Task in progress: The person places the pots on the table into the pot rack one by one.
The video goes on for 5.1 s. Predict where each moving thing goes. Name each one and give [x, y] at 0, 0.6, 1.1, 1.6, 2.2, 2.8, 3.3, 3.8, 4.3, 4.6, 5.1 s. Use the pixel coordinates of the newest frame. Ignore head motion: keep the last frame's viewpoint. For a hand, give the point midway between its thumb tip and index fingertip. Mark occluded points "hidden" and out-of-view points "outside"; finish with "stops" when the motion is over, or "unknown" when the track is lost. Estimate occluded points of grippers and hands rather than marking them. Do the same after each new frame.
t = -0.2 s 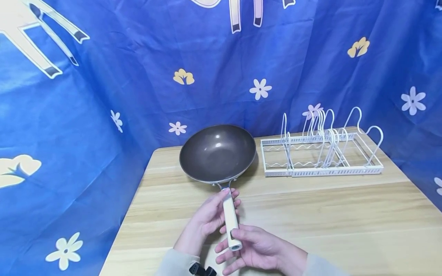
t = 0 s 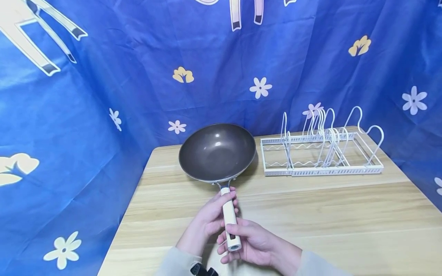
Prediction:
white wok with dark interior: [218, 156] [218, 156] [218, 156] [223, 146] [230, 138] [244, 127] [257, 118] [271, 110] [287, 97] [294, 95] [306, 89]
left hand: [223, 192] [226, 194] [228, 197] [233, 194] [242, 192] [252, 188] [262, 179] [274, 176] [289, 175] [295, 174] [302, 171]
right hand: [212, 229] [213, 230] [215, 234] [219, 234] [226, 235] [233, 230] [239, 219] [250, 219] [261, 211] [266, 207] [272, 208]

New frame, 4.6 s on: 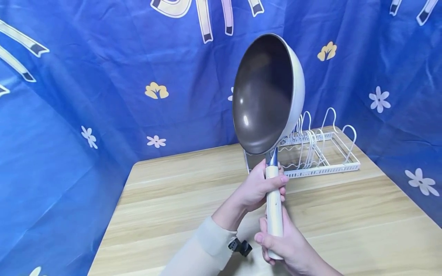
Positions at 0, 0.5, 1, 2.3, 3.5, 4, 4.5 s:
white wok with dark interior: [269, 100] [280, 94] [290, 93] [284, 114] [281, 128] [281, 129] [282, 131]
left hand: [275, 179] [282, 176] [290, 175] [285, 180] [282, 187] [279, 190] [279, 196]
right hand: [249, 217] [256, 216] [265, 209] [266, 209] [263, 215] [261, 218] [263, 222]

